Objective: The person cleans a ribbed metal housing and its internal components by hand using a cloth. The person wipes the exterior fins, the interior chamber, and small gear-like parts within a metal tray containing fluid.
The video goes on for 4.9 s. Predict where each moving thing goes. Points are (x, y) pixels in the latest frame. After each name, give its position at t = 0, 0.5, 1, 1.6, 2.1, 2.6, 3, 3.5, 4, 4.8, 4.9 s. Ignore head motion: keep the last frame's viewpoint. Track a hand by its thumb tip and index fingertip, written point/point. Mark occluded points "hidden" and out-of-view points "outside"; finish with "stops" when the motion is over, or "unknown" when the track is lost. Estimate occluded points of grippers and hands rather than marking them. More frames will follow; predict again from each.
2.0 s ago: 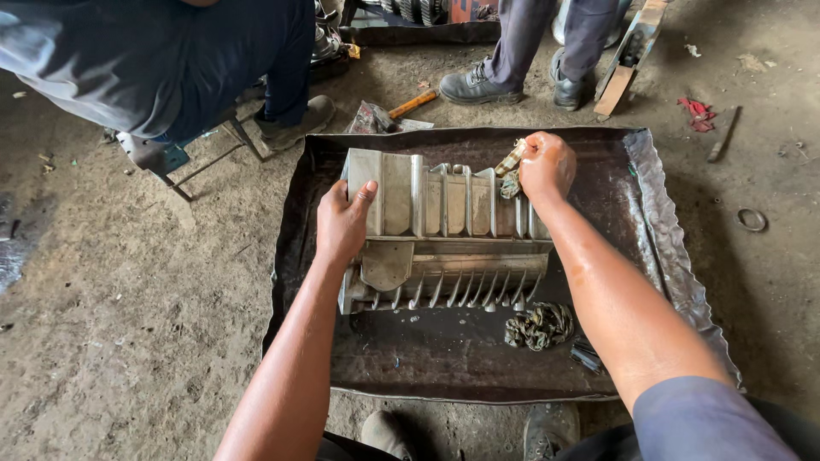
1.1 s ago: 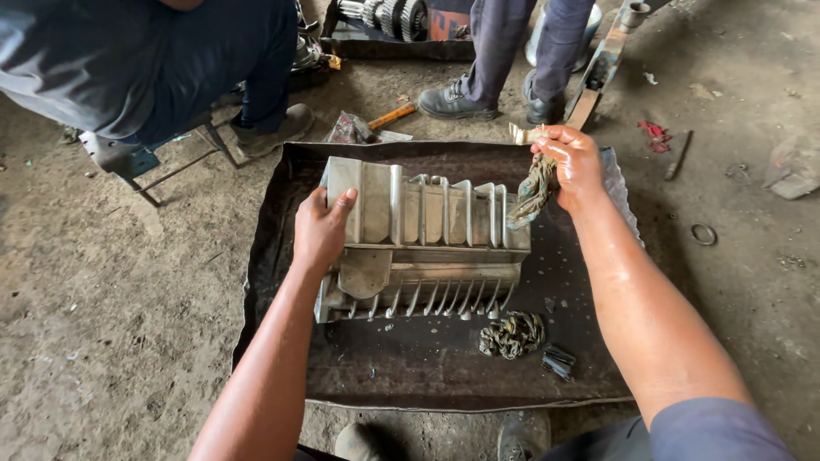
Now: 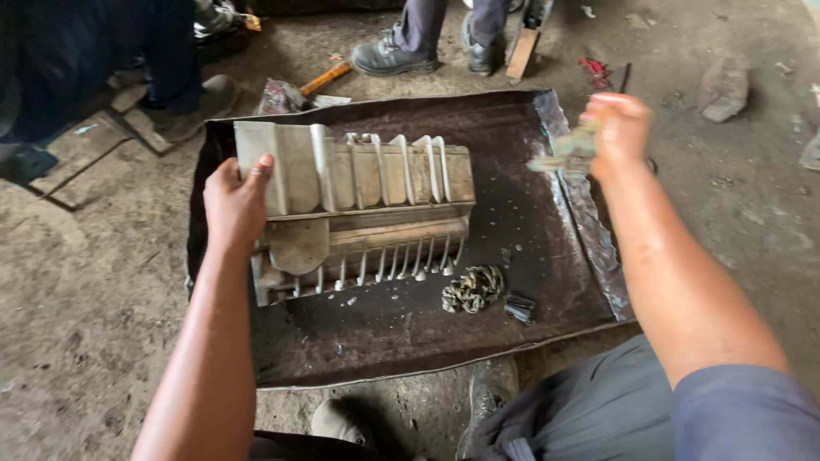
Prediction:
ribbed metal housing: (356, 213) (350, 218) (352, 217) (355, 211) (348, 217) (354, 208) (359, 190) (362, 174) stops
wet greenish cleaning rag: (570, 151) (384, 176) (397, 189) (401, 147) (409, 151) (405, 193) (415, 169) (469, 274) (470, 275) (482, 254) (481, 250)
left hand: (270, 157)/(257, 180) (265, 172)/(256, 179) (271, 167)/(254, 187) (278, 155)/(259, 175) (275, 158)/(266, 171) (272, 156)/(264, 176) (282, 161)/(257, 170) (262, 149)/(258, 189) (264, 164)/(270, 193) (262, 157)/(261, 191) (261, 158)/(258, 194)
right hand: (597, 108)/(597, 100) (380, 137)/(396, 122) (406, 184)/(400, 174) (390, 128)/(398, 117) (392, 158)/(397, 125) (401, 197)/(410, 172) (426, 156)/(430, 131) (483, 256)/(481, 256) (449, 282)/(454, 284) (470, 256)/(474, 246) (478, 252)/(478, 247)

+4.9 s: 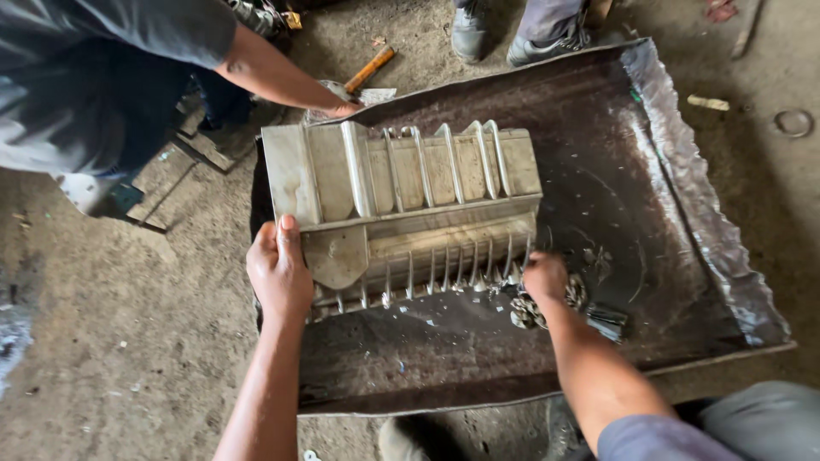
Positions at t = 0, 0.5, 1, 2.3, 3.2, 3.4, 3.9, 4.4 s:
ribbed metal housing: (402, 218) (391, 232) (396, 237) (396, 232) (383, 228) (388, 228) (396, 226) (396, 221)
wet greenish cleaning rag: (537, 260) (517, 175) (478, 124) (532, 206) (491, 215) (523, 195) (374, 242) (308, 256)
left hand: (288, 215)/(290, 251) (282, 232)/(286, 265) (291, 243)/(296, 271) (296, 230)/(303, 260) (289, 228)/(299, 259) (293, 229)/(303, 258) (298, 231)/(308, 259) (257, 244)/(311, 231)
right hand: (533, 263)/(533, 257) (536, 181)/(534, 166) (483, 125)/(506, 105) (519, 210)/(536, 207) (496, 216)/(494, 204) (529, 211)/(530, 193) (379, 283)/(359, 255) (320, 294)/(294, 268)

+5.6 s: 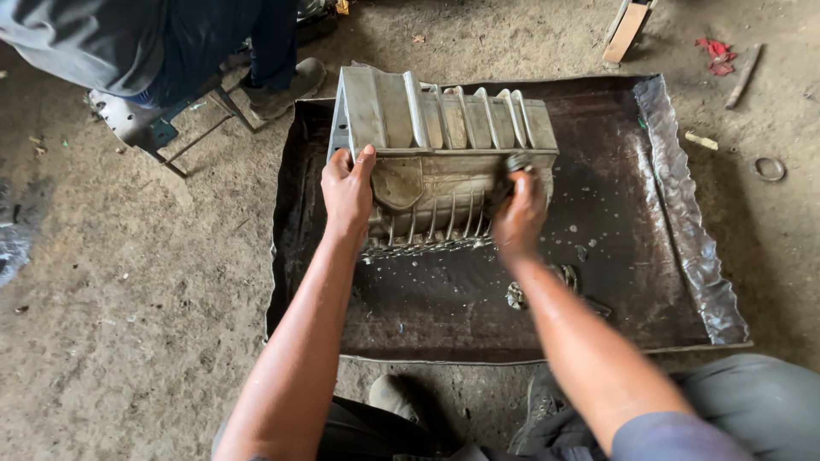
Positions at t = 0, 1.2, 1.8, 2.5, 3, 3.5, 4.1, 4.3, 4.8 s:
ribbed metal housing: (442, 156) (438, 162) (412, 160) (402, 173) (411, 158) (410, 165) (412, 169) (411, 168) (419, 166)
wet greenish cleaning rag: (512, 173) (356, 121) (369, 116) (387, 175) (382, 61) (394, 118) (397, 118) (387, 133) (383, 75)
left hand: (370, 148)/(361, 173) (351, 146)/(372, 149) (356, 136)/(369, 164) (342, 136)/(368, 162) (356, 146)/(367, 175) (354, 138)/(369, 170) (354, 148)/(367, 177) (353, 145)/(366, 166) (357, 148)/(368, 176)
right hand: (517, 196)/(513, 172) (364, 133)/(359, 118) (371, 92)/(363, 80) (405, 180)/(396, 163) (390, 69)/(383, 55) (406, 143)/(397, 132) (396, 137)/(390, 123) (383, 130)/(375, 117) (380, 98)/(385, 87)

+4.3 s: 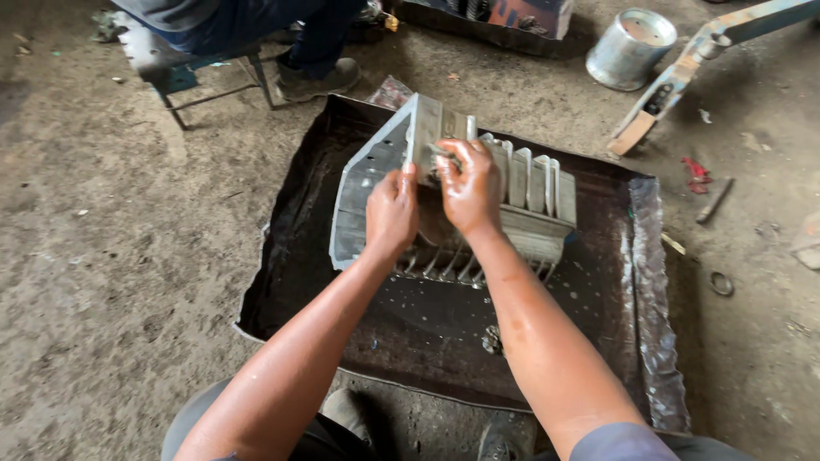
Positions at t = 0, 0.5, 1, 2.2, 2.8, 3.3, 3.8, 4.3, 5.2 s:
ribbed metal housing: (456, 199) (463, 198) (474, 199) (486, 199) (480, 199) (475, 200) (482, 195) (478, 188) (474, 183)
wet greenish cleaning rag: (446, 161) (451, 109) (490, 141) (527, 152) (521, 164) (533, 197) (533, 130) (541, 216) (557, 220)
left hand: (411, 163)/(412, 186) (412, 167)/(410, 195) (409, 169)/(406, 197) (410, 167)/(408, 190) (405, 165)/(405, 193) (412, 166)/(403, 198) (413, 166)/(410, 187) (417, 154)/(407, 186) (422, 146)/(413, 181)
right hand: (442, 158)/(440, 144) (443, 128)/(450, 120) (485, 161)/(488, 155) (518, 149)/(523, 162) (535, 134)/(537, 148) (522, 203)/(530, 200) (523, 127)/(533, 132) (548, 202)/(554, 209) (558, 211)/(563, 220)

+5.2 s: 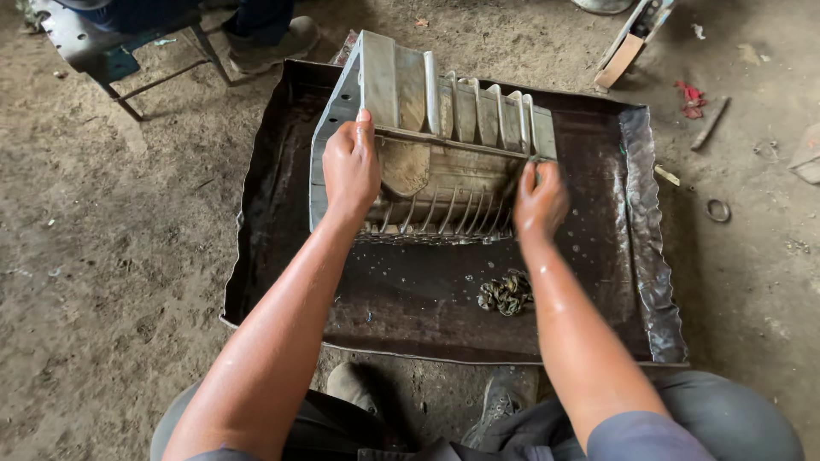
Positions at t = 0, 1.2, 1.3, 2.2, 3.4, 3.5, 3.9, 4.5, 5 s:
wet greenish cleaning rag: (532, 172) (560, 184) (561, 175) (572, 159) (546, 167) (545, 167) (551, 148) (443, 147) (528, 166)
left hand: (365, 110)/(365, 150) (358, 119)/(356, 155) (360, 120)/(356, 158) (357, 123)/(357, 157) (354, 128)/(356, 159) (354, 127)/(356, 158) (358, 110)/(356, 147) (358, 100)/(362, 133) (361, 98)/(361, 139)
right hand: (532, 162)/(539, 171) (572, 173)/(572, 178) (579, 158)/(578, 164) (593, 136)/(593, 139) (545, 134)/(542, 141) (546, 137)/(545, 139) (546, 150)/(557, 142) (420, 172)/(428, 147) (530, 180)/(534, 165)

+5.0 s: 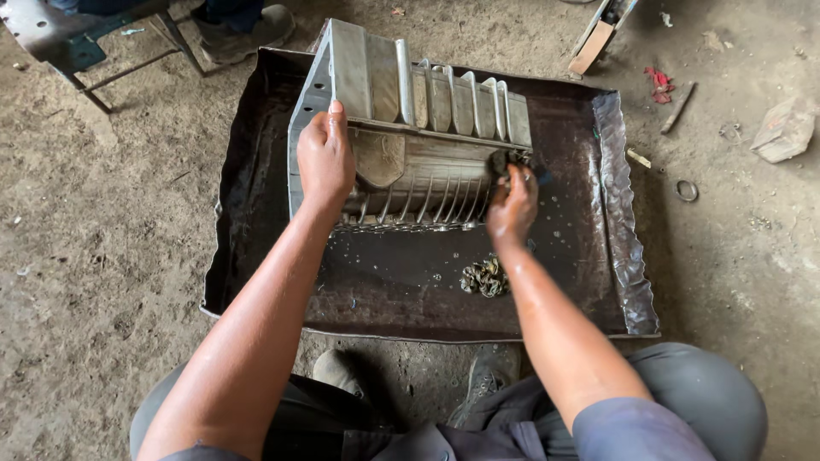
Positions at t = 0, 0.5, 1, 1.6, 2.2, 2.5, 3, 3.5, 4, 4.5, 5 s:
wet greenish cleaning rag: (506, 165) (425, 180) (461, 162) (373, 176) (380, 164) (359, 193) (377, 163) (396, 208) (377, 224) (362, 234) (359, 230)
left hand: (337, 101)/(338, 142) (335, 104)/(350, 132) (337, 111)/(349, 134) (330, 113)/(349, 121) (338, 111)/(367, 128) (337, 112)/(365, 120) (336, 116)/(361, 125) (337, 113)/(359, 131) (356, 113)/(366, 136) (359, 111)/(370, 133) (365, 118)/(370, 143)
right hand: (508, 179)/(512, 164) (409, 218)/(412, 192) (462, 165)/(469, 152) (379, 220)/(366, 193) (360, 203)/(362, 171) (361, 232)/(353, 208) (382, 173)/(387, 156) (392, 206)/(409, 195) (377, 247)/(377, 226) (358, 249)/(356, 222) (368, 229)/(369, 203)

